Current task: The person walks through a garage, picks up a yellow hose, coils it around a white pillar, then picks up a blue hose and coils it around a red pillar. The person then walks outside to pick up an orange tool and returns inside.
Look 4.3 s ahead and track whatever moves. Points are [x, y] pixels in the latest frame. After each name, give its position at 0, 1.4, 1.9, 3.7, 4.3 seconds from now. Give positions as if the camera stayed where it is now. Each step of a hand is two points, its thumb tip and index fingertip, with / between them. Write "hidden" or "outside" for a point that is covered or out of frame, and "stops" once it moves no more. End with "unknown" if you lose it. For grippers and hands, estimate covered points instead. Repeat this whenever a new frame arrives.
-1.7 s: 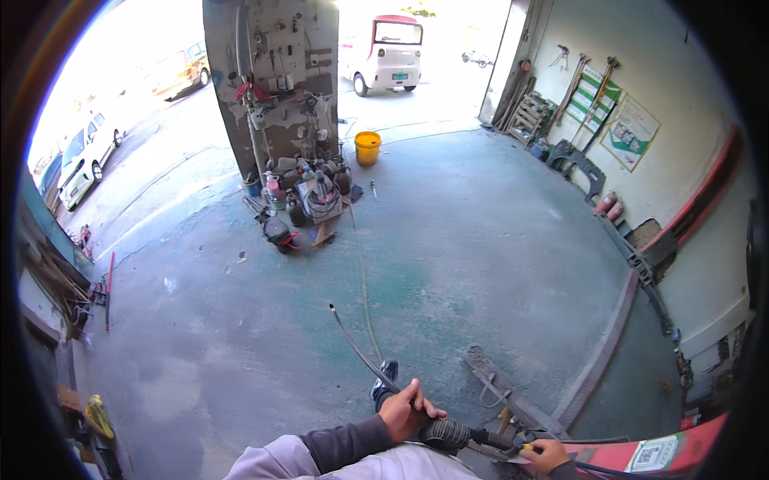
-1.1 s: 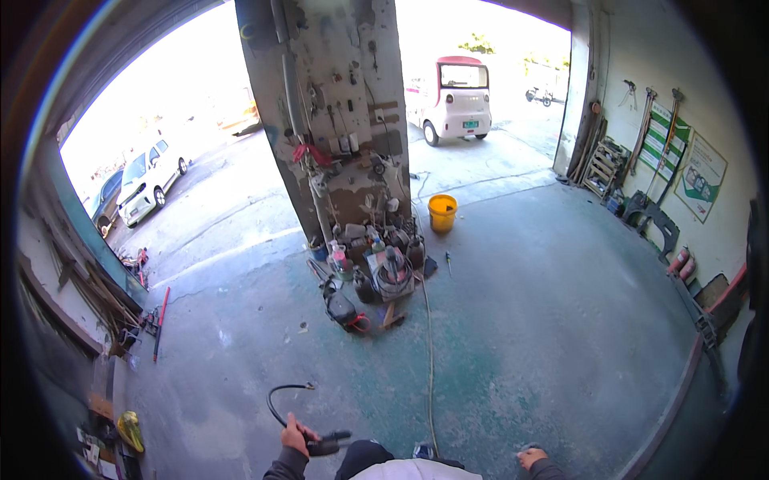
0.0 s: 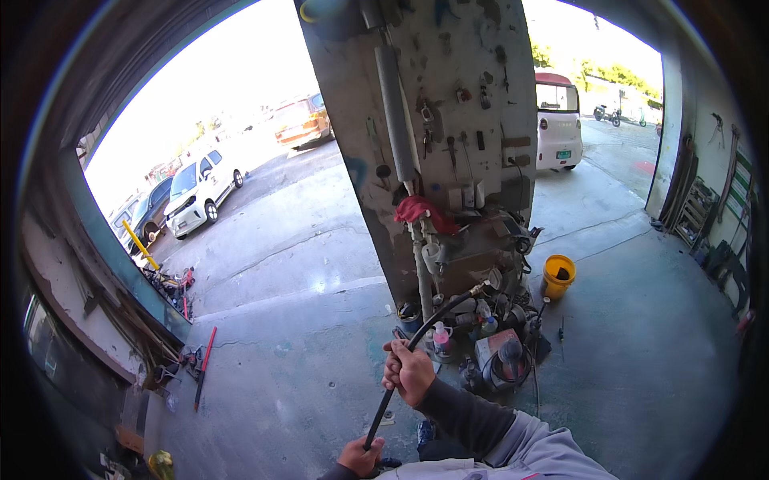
tire inflator gun with black hose: [384, 402] [337, 147] [355, 147] [368, 175] [368, 175]
blue air blow gun: [442, 10] [442, 10] [442, 10] hidden [329, 297]
left hand: [380, 440]/[378, 455] [341, 199]/[344, 202] [350, 183]/[351, 187] [283, 282]/[287, 283] [346, 343]/[357, 339]
right hand: [397, 342]/[386, 349] [329, 97]/[321, 107] [342, 105]/[350, 110] [452, 71]/[455, 86] [356, 343]/[358, 329]

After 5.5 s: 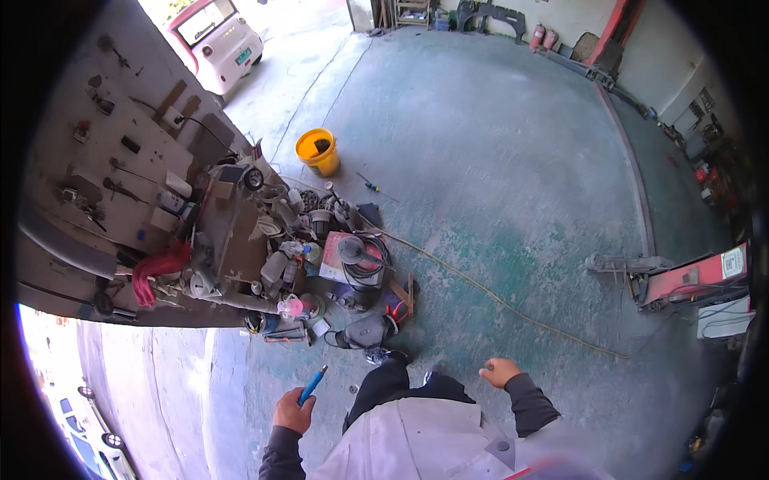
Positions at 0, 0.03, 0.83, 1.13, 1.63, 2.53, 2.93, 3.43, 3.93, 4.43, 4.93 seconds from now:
blue air blow gun: [311, 385] [305, 380] [297, 385] [301, 367] [291, 351] [330, 355] [329, 348] [354, 331] hidden hidden hidden
left hand: [314, 400]/[308, 396] [311, 398]/[305, 394] [312, 413]/[307, 413] [315, 401]/[310, 400] [310, 399]/[306, 401] [337, 379]/[334, 377] [336, 374]/[332, 371] [350, 376]/[348, 371] [395, 335]/[391, 326] [551, 288]/[539, 278] [577, 284]/[568, 272]
right hand: [481, 370]/[489, 363] [478, 365]/[486, 358] [464, 286]/[470, 281] [467, 290]/[471, 286] [429, 314]/[435, 311] [373, 329]/[371, 318] [374, 328]/[370, 318] [408, 343]/[413, 338] [475, 420]/[473, 427] [523, 414]/[520, 414] [537, 444]/[528, 446]

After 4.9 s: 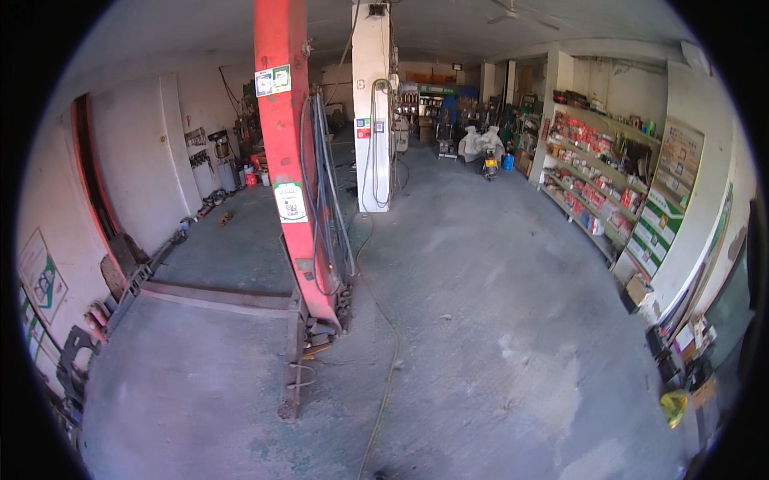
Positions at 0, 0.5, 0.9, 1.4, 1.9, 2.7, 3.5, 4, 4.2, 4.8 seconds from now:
blue air blow gun: hidden [307, 414] outside [344, 417] [492, 378] [514, 295] [491, 284] [476, 277] [462, 265] [420, 231]
yellow extension cord: [392, 366] [392, 366] [392, 366] [392, 366] [392, 366] [392, 366] [371, 351] [364, 306] [376, 292] [387, 216]
left hand: outside [310, 422]/[304, 429] [349, 479]/outside [348, 418]/[359, 429] [495, 376]/[504, 375] [514, 289]/[520, 291] [501, 277]/[506, 279] [478, 267]/[481, 273] [484, 253]/[488, 257] [425, 227]/[428, 233]
right hand: outside [440, 390]/[443, 395] [422, 318]/[425, 322] [364, 326]/[367, 327] [406, 283]/[405, 284] [405, 318]/[401, 317] [389, 290]/[387, 289] [388, 246]/[387, 246] [392, 235]/[391, 236] [395, 190]/[395, 192]

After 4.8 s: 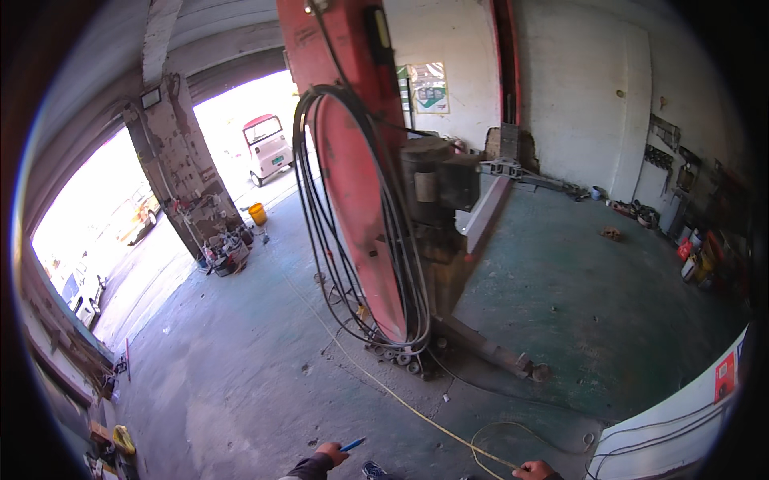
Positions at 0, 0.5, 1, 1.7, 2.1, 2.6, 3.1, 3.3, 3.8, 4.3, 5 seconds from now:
blue air blow gun: [351, 446] [466, 432] [498, 440] [545, 266] [660, 294] hidden hidden hidden hidden hidden [486, 441]
yellow extension cord: [427, 420] [518, 461] [579, 461] [730, 371] hidden hidden hidden hidden hidden hidden [570, 440]
left hand: [349, 457]/[341, 455] [457, 441]/[472, 426] [494, 446]/[492, 438] [557, 252]/[549, 262] [666, 303]/[654, 317] [646, 368]/[635, 368] [607, 391]/[613, 385] [637, 389]/[631, 387] [664, 377]/[654, 379] [603, 390]/[599, 383] [488, 451]/[477, 446]
right hand: [512, 474]/[516, 474] outside/[562, 477] [628, 479]/[635, 476] unknown

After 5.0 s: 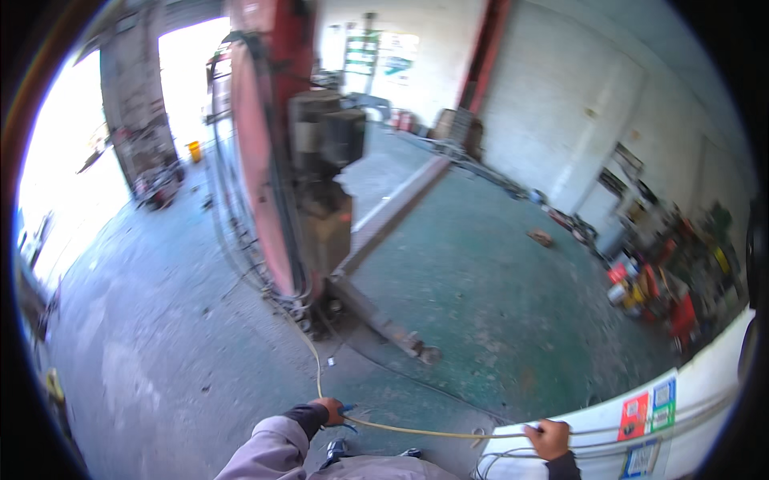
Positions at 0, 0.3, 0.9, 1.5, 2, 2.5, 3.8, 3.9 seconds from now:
blue air blow gun: [347, 412] [362, 414] [285, 397] [281, 413] [375, 443] [334, 349] [507, 429] [502, 429]
yellow extension cord: [433, 433] [409, 428] [371, 419] [378, 459] [421, 475] [514, 402] [697, 408] [695, 418]
left hand: [347, 423]/[339, 416] [361, 426]/[352, 419] [289, 410]/[279, 404] [285, 427]/[278, 418] [366, 456]/[361, 441] [335, 364]/[326, 361] [499, 441]/[491, 434] [496, 441]/[488, 434]
right hand: [521, 434]/[536, 440] [436, 445]/[453, 429] [449, 440]/[467, 428] outside outside unknown

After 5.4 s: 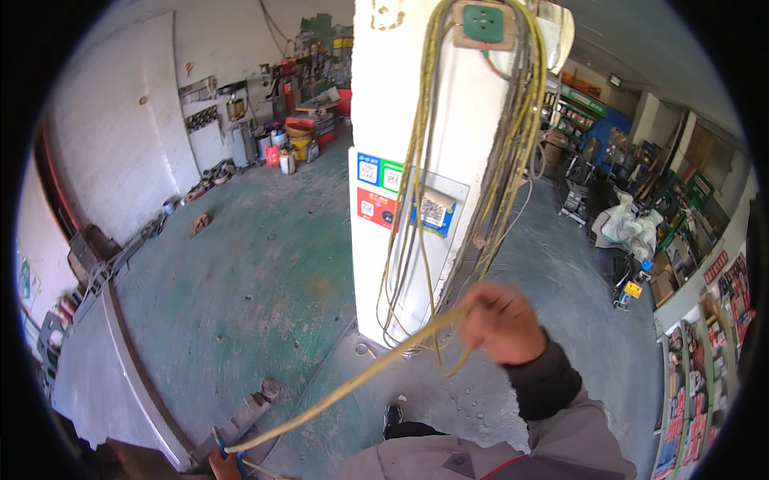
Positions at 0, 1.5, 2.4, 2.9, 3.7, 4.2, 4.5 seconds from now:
blue air blow gun: [222, 448] [387, 127] [389, 366] [362, 385] outside outside outside
yellow extension cord: [415, 340] [518, 119] [505, 195] [505, 195] [505, 195] hidden hidden
left hand: [233, 446]/[233, 448] [393, 104]/[385, 129] [386, 376]/[391, 363] [353, 395]/[352, 388] outside outside outside
right hand: [469, 315]/[464, 325] [535, 104]/[538, 130] [405, 366]/[403, 363] [399, 372]/[393, 373] [316, 395]/[319, 383] [261, 390]/[261, 379] [224, 377]/[224, 367]

